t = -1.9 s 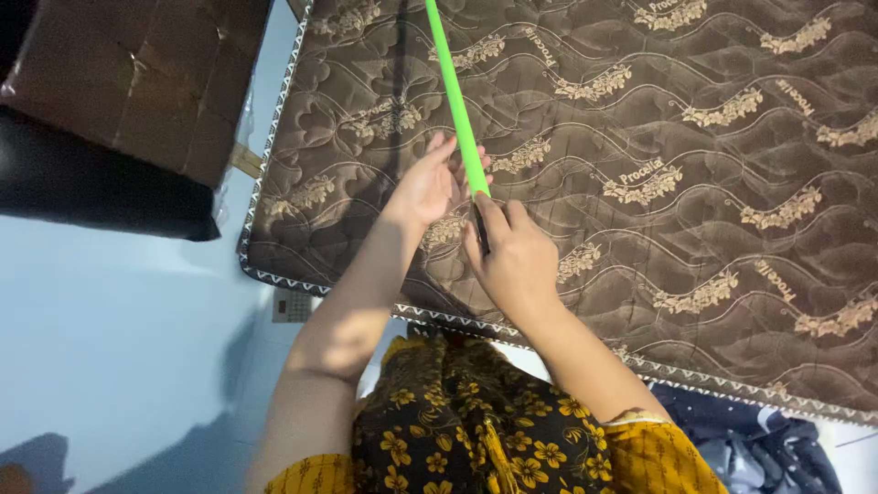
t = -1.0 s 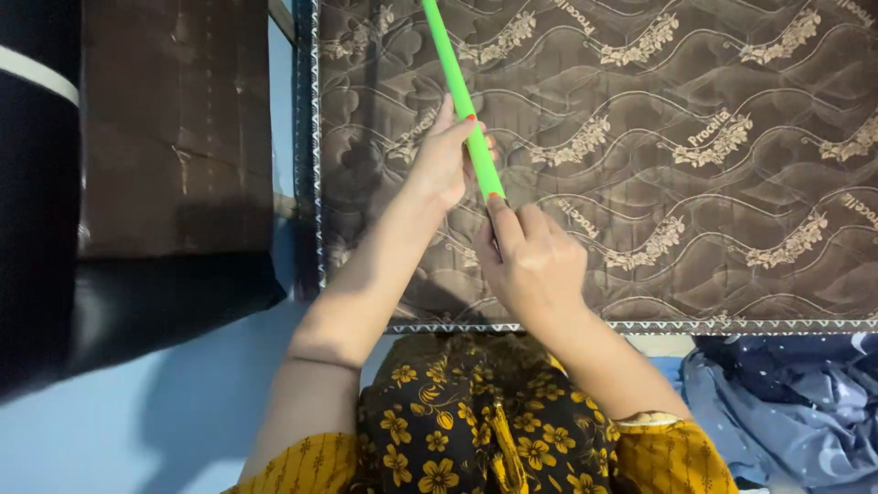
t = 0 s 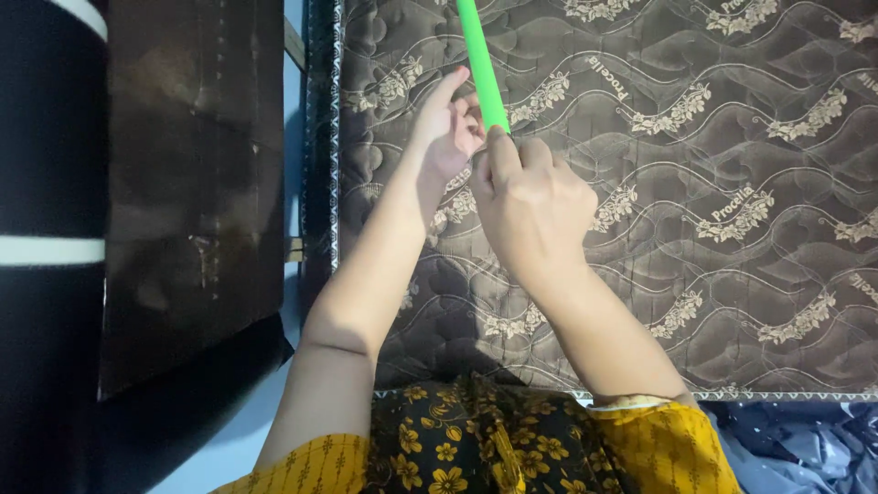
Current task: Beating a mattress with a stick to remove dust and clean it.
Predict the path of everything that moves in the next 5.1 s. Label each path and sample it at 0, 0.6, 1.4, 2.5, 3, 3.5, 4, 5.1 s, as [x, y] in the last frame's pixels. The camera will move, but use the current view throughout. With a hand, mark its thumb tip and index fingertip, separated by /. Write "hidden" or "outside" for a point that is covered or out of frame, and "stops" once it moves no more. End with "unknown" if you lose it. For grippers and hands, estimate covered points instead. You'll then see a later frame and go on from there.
long green stick with black grip and T-shaped head: [481, 69] outside hidden [462, 90] [466, 80] [449, 172] [459, 120] [440, 169]
left hand: [461, 73]/[472, 81] [425, 92]/[436, 93] [406, 111]/[419, 105] [384, 183]/[398, 180] [379, 180]/[391, 175] [384, 187]/[397, 183] [364, 200]/[378, 194] [372, 203]/[383, 198]
right hand: [488, 153]/[496, 133] [497, 27]/[510, 20] unknown

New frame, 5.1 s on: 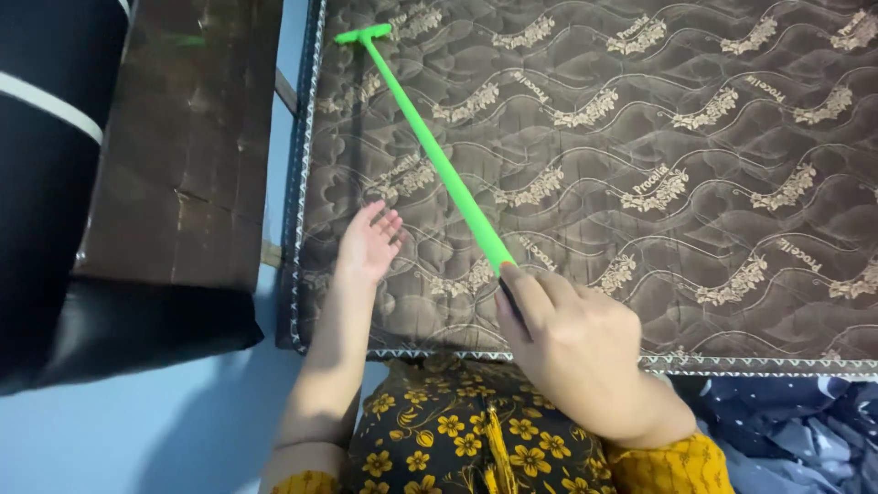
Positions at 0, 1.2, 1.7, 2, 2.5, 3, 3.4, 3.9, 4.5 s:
long green stick with black grip and T-shaped head: [435, 154] [442, 186] [451, 223] [438, 212] [458, 204] [482, 231] [477, 230] [477, 218] [491, 244]
left hand: [372, 207]/[383, 203] [365, 251]/[376, 248] [370, 235]/[383, 234] [358, 248]/[372, 245] [379, 268]/[389, 266] [387, 234]/[396, 232] [383, 241]/[393, 240] [392, 251]/[402, 250] [402, 262]/[410, 262]
right hand: [498, 292]/[512, 269] [462, 241]/[466, 210] [510, 314]/[508, 278] [482, 284]/[479, 255] [489, 260]/[481, 228] [518, 310]/[519, 275] [509, 303]/[511, 270] [493, 271]/[497, 242] [528, 325]/[530, 289]

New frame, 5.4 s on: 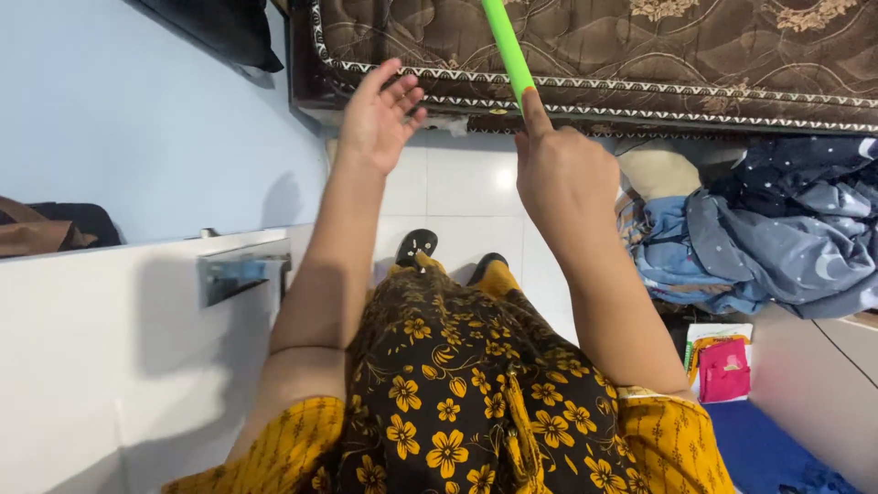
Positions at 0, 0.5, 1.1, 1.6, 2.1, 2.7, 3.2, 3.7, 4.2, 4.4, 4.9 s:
long green stick with black grip and T-shaped head: [509, 48] [541, 125] [509, 86] [527, 100] [457, 100] [440, 40] outside outside outside outside outside
left hand: [385, 66]/[399, 61] [400, 70]/[407, 69] [392, 70]/[403, 71] [391, 67]/[402, 68] [385, 62]/[396, 64] [355, 41]/[369, 40] [344, 24]/[356, 27] outside outside outside outside
right hand: [519, 141]/[533, 91] [582, 275]/[597, 224] [531, 198]/[541, 146] [545, 223]/[559, 170] [514, 244]/[520, 191] [481, 156]/[477, 102] [515, 97]/[502, 22] [517, 79]/outside [533, 173]/[539, 110] [538, 184]/[554, 123] [535, 17]/outside

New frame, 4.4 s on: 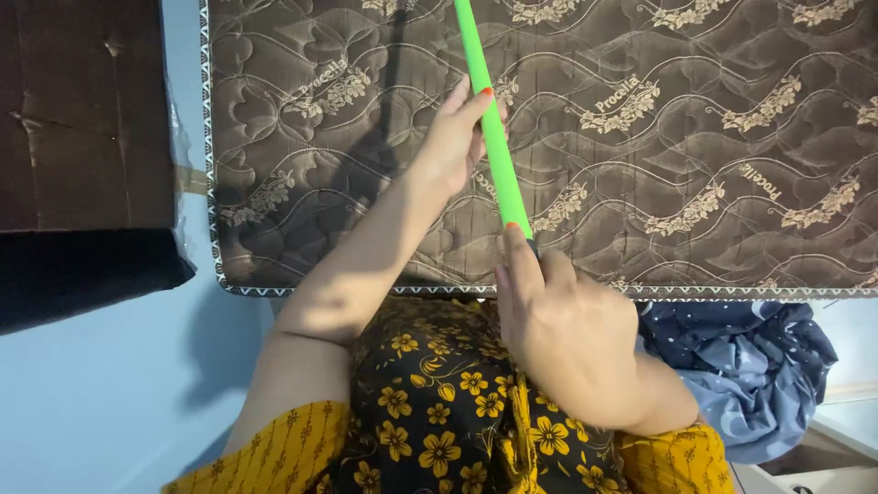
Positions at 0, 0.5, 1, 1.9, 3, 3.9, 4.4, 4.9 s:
long green stick with black grip and T-shaped head: [490, 117] [502, 51] [500, 7] hidden [504, 67] [518, 39] outside outside
left hand: [488, 89]/[492, 77] [463, 56]/[468, 44] [424, 64]/[437, 55] [399, 59]/[418, 49] [416, 105]/[433, 99] [416, 106]/[434, 94] [438, 57]/[459, 52] [420, 27]/[440, 21]
right hand: [503, 264]/[514, 222] [504, 164]/[514, 131] [499, 112]/[514, 71] outside [505, 220]/[510, 176] [529, 174]/[526, 122] [525, 78]/[525, 33] outside

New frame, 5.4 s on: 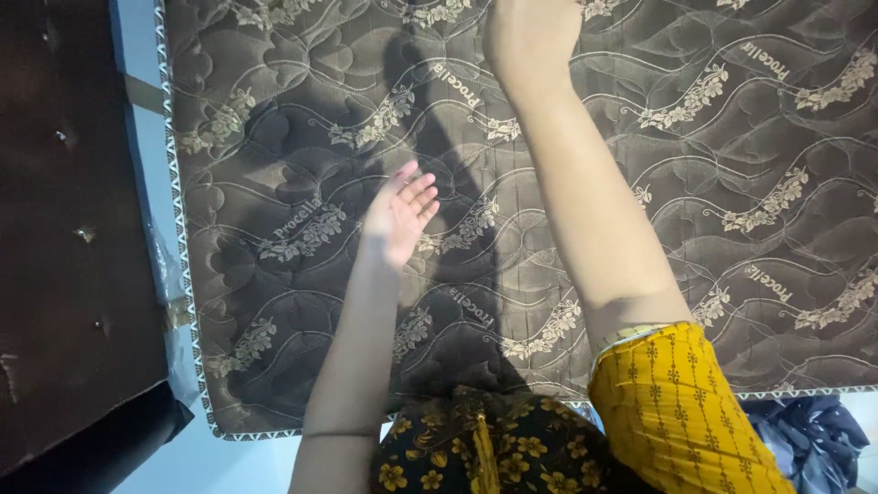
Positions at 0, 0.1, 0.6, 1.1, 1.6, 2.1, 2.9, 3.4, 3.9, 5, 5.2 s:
long green stick with black grip and T-shaped head: [516, 68] [518, 67] [528, 62] [512, 95] [538, 43] [579, 19] outside [610, 129] [585, 84] [600, 14] [603, 1]
left hand: [398, 176]/[414, 162] [397, 177]/[413, 164] [416, 183]/[432, 174] [420, 192]/[434, 181] [424, 180]/[440, 171] [451, 128]/[466, 114] [451, 135]/[469, 123] [489, 162]/[504, 154] [477, 158]/[492, 149] [453, 141]/[468, 132] [447, 155]/[461, 145]

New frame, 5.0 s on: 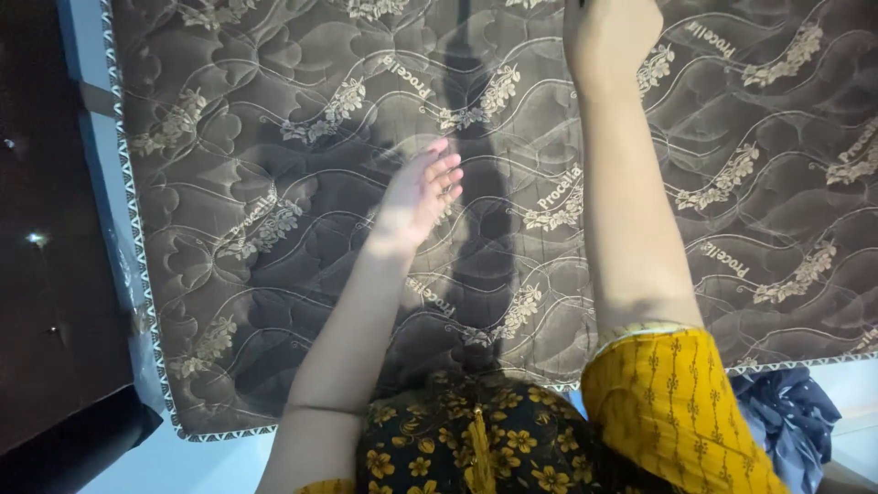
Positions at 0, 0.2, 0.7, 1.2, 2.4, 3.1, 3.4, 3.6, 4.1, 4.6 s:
long green stick with black grip and T-shaped head: [568, 31] [570, 19] [534, 147] [475, 126] [466, 201] [482, 166] [477, 217] [477, 234] [481, 175] [473, 144]
left hand: [427, 154]/[442, 143] [421, 167]/[437, 156] [432, 179]/[443, 172] [381, 200]/[395, 189] [400, 205]/[414, 196] [379, 219]/[393, 208] [397, 211]/[410, 201] [405, 209]/[419, 200] [401, 221]/[411, 204] [378, 218]/[390, 205]
right hand: [571, 1]/outside [571, 73]/[591, 67] [590, 296]/[608, 280] [485, 192]/[500, 185] [486, 289]/[501, 282] [482, 212]/[495, 195] [508, 305]/[523, 296] [520, 342]/[536, 335] [494, 221]/[506, 222] [476, 170]/[490, 169]

